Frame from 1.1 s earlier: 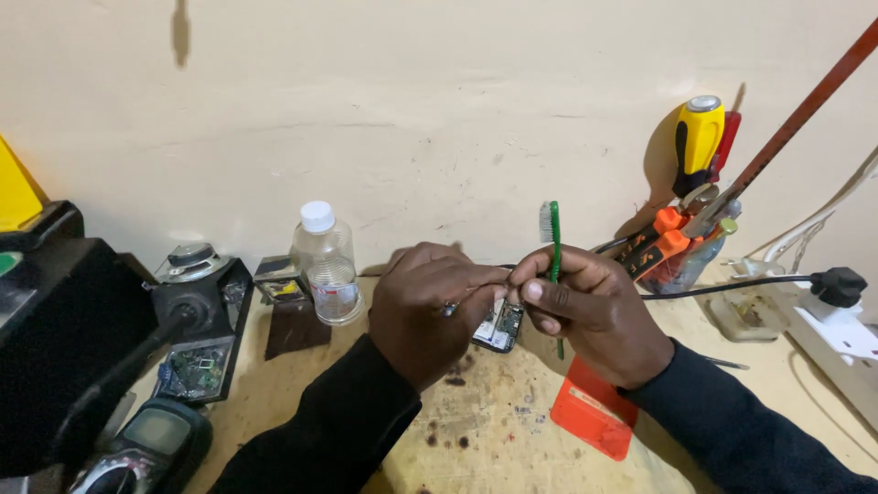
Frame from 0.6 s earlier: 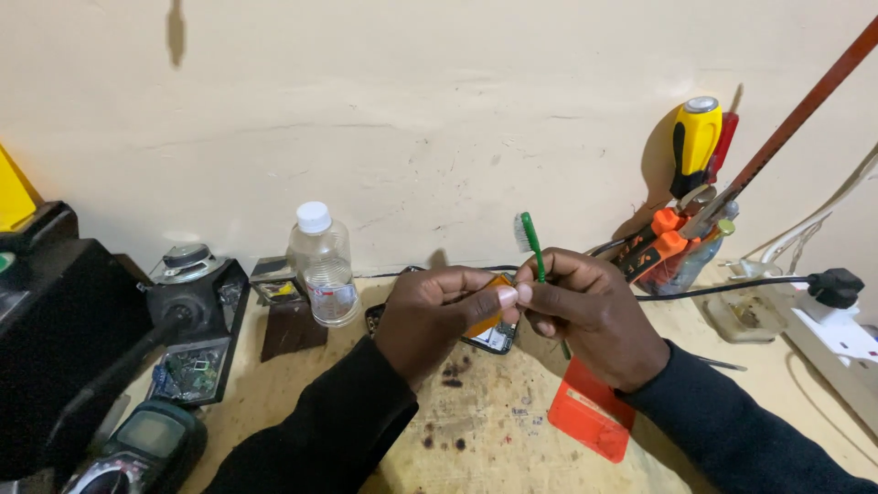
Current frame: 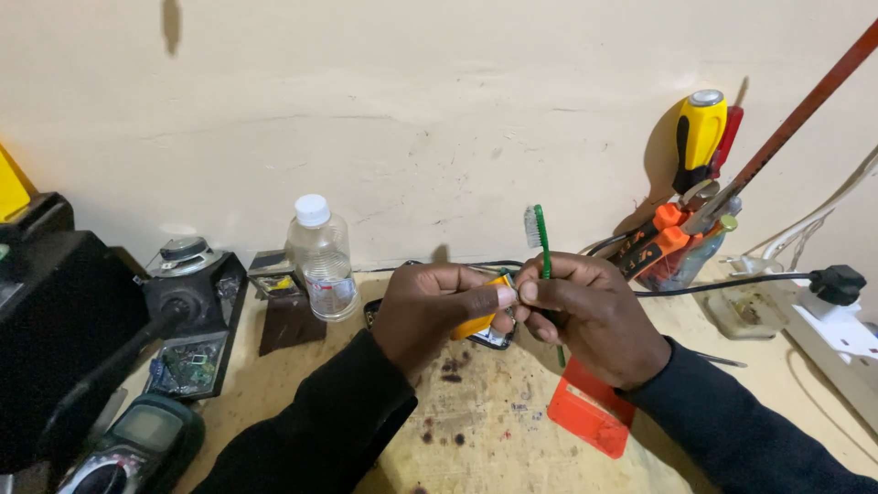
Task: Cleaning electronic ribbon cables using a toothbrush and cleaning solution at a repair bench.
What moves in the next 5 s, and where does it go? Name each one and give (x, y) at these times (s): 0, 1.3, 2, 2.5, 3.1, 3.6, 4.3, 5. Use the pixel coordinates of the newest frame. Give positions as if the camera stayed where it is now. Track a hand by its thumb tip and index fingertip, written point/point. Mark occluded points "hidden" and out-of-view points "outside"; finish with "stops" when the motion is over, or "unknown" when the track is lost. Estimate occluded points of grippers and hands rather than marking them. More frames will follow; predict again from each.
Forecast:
green toothbrush: (547, 272) (528, 287) (524, 289) (531, 286) (530, 290) stops
left hand: (510, 287)/(512, 293) (515, 318)/(503, 323) (515, 315)/(500, 323) (515, 312)/(507, 315) (514, 315)/(504, 320) (510, 313)/(501, 324) (503, 304)/(498, 312) (521, 318)/(505, 320)
right hand: (524, 290)/(517, 293) (513, 315)/(515, 309) (515, 315)/(513, 315) (513, 304)/(507, 304) (513, 311)/(514, 314) (515, 314)/(505, 311) (508, 313)/(508, 315) (517, 325)/(507, 315)

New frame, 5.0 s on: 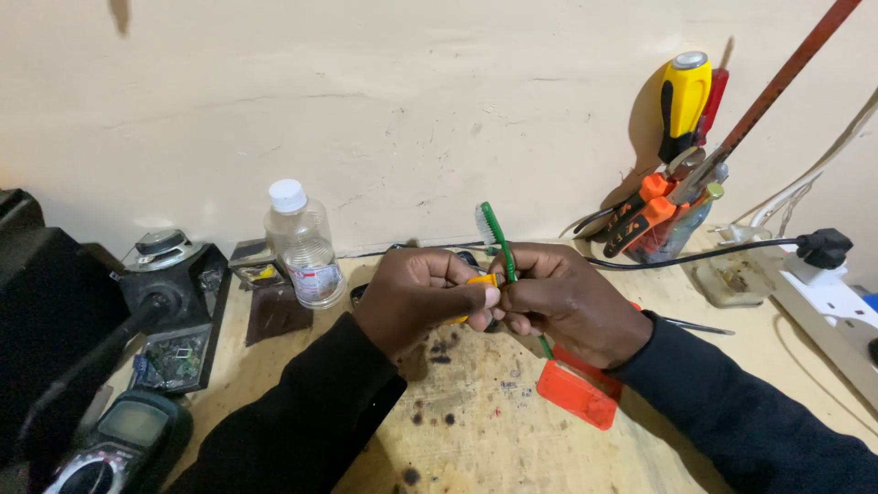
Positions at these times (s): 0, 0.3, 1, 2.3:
left hand: (504, 297)/(489, 300) (500, 293)/(490, 301) (489, 285)/(484, 291) (495, 284)/(487, 291)

